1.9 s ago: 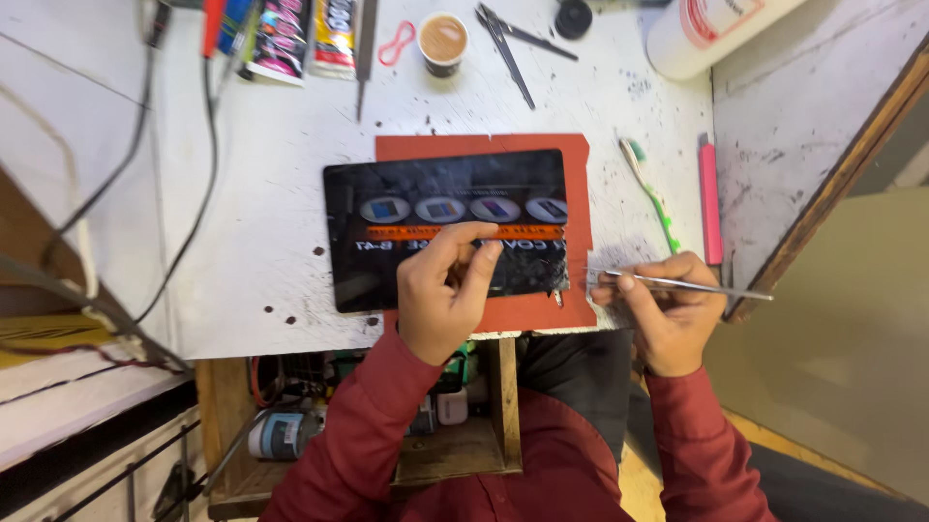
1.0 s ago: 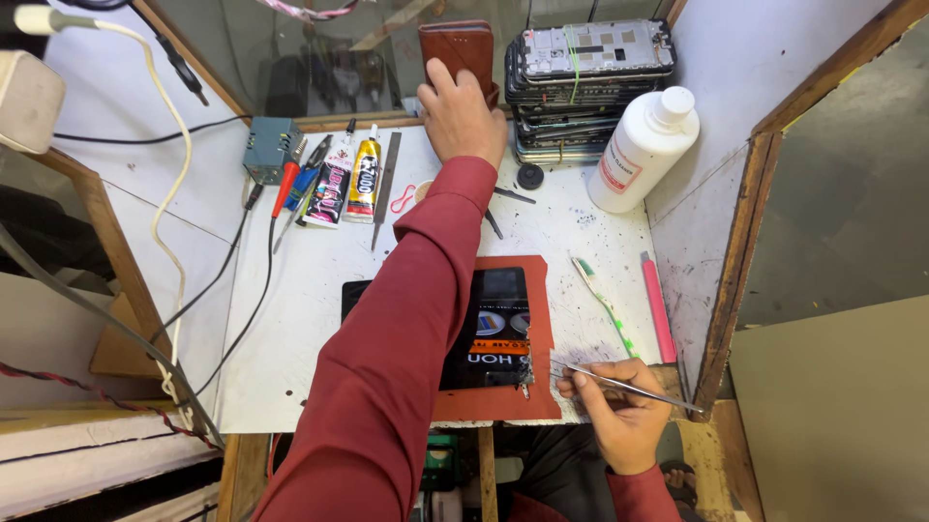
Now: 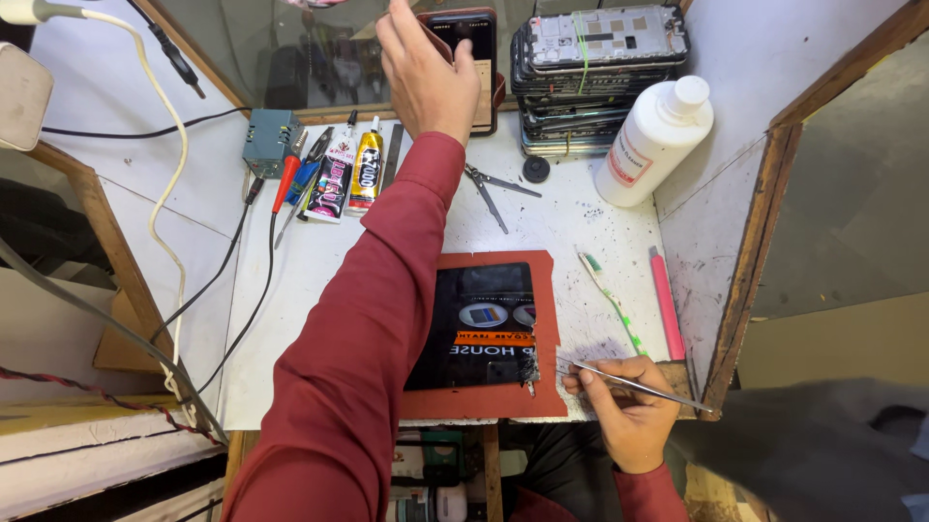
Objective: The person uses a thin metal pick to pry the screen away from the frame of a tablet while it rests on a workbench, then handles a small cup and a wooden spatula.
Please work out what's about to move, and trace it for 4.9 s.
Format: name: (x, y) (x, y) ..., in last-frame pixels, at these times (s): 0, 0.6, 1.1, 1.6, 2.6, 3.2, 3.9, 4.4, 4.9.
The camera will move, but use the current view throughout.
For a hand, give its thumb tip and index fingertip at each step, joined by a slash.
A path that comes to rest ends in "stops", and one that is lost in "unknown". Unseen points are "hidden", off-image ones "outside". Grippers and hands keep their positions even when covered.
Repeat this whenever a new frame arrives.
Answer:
small paper cup of tea: (434, 198) (434, 198) (433, 193) (529, 190) (578, 187) stops
left hand: (461, 45)/outside (467, 200)/(420, 129) (453, 210)/(429, 179) (544, 213)/(528, 175) (539, 181)/(523, 133) (469, 160)/(448, 115) (488, 157)/(475, 116) (509, 119)/(492, 94) (490, 96)/(482, 98)

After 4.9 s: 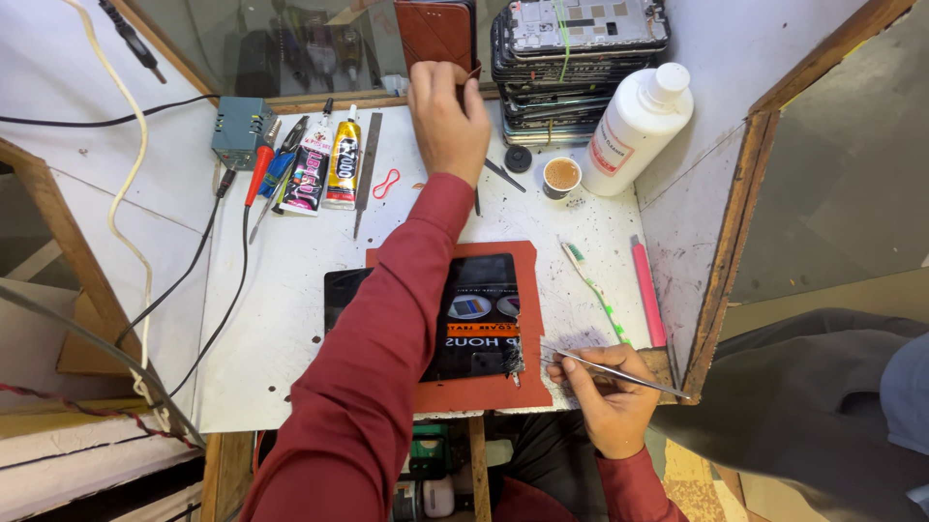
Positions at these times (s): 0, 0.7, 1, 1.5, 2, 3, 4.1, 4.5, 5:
phone in brown flip case: (437, 52) (443, 73) (443, 73) (443, 57) stops
small black cutting pliers: (496, 174) (466, 173) (452, 190) (483, 188) stops
left hand: (472, 84)/(463, 86) (478, 164)/(458, 146) (457, 169)/(446, 163) (480, 103)/(447, 71) (443, 116)/(441, 90) (498, 145)/(491, 141) (446, 121)/(421, 101) (428, 115)/(436, 48) (446, 94)/(446, 37)

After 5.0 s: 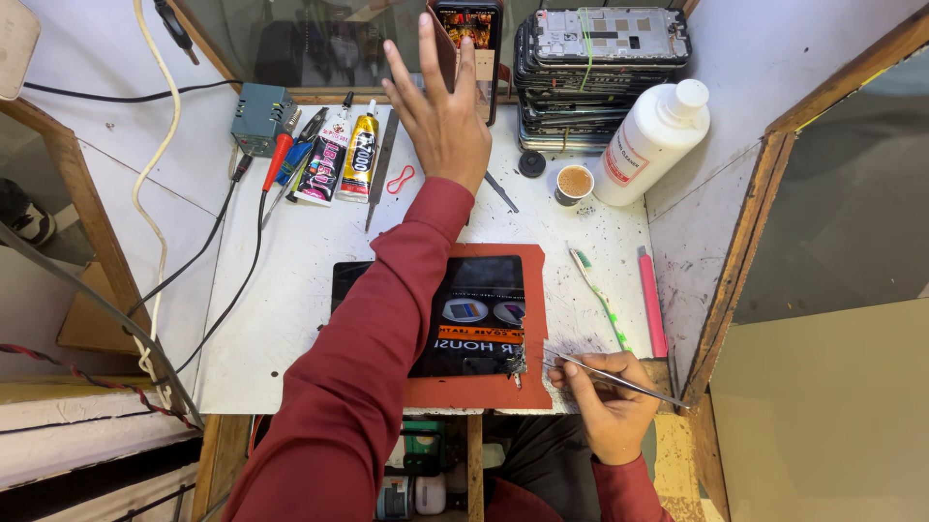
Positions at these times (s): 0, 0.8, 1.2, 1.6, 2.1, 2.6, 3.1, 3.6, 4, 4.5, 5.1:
thin metal tweezers: (617, 380) (616, 377) (617, 377) (617, 378) (618, 378) (617, 379) (618, 373) (622, 374) (625, 374) (626, 373) (637, 406)
small black cutting pliers: (495, 187) (495, 187) (495, 187) (495, 187) (495, 187) (479, 175) (468, 166) (435, 238) stops
left hand: (462, 94)/(467, 37) (478, 122)/(473, 86) (513, 100)/(502, 90) (498, 93)/(491, 90) (488, 85)/(472, 82) (482, 131)/(465, 130) (469, 175)/(472, 162) (393, 274)/(403, 257) (388, 308)/(403, 296) (485, 356)/(477, 341) (517, 382)/(512, 365)
right hand: (574, 367)/(583, 364) (573, 366)/(582, 363) (573, 366)/(582, 364) (573, 366)/(582, 365) (577, 368)/(586, 364) (573, 369)/(585, 369) (576, 362)/(585, 361) (565, 355)/(574, 352) (572, 366)/(584, 366) (582, 371)/(595, 365) (591, 397)/(607, 391)

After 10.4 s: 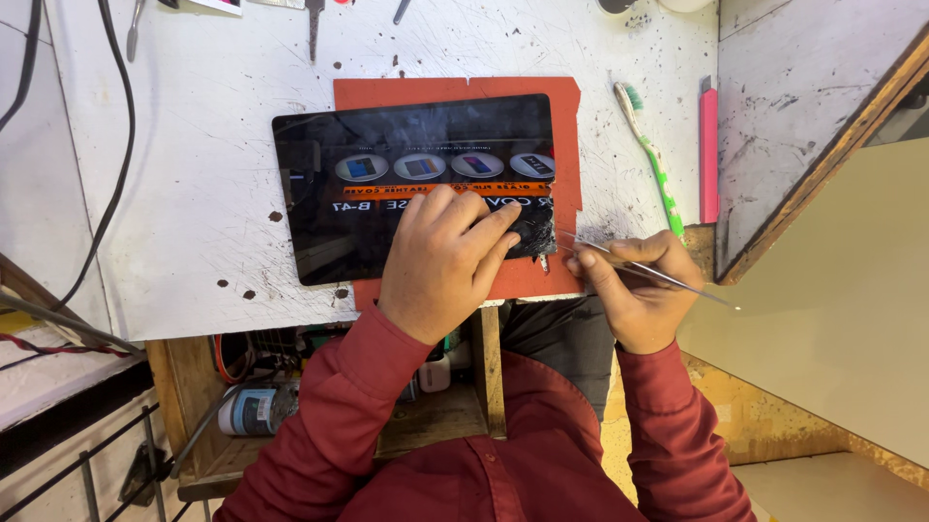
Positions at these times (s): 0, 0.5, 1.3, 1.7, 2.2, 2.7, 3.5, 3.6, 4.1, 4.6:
thin metal tweezers: (652, 271) (655, 270) (661, 244) (662, 238) (660, 239) stops
right hand: (590, 253)/(622, 259) (595, 252)/(626, 257) (615, 233)/(626, 240) (618, 229)/(629, 236) (613, 230)/(627, 241) (613, 230)/(629, 243) (615, 235)/(633, 246) (614, 234)/(630, 247) stops

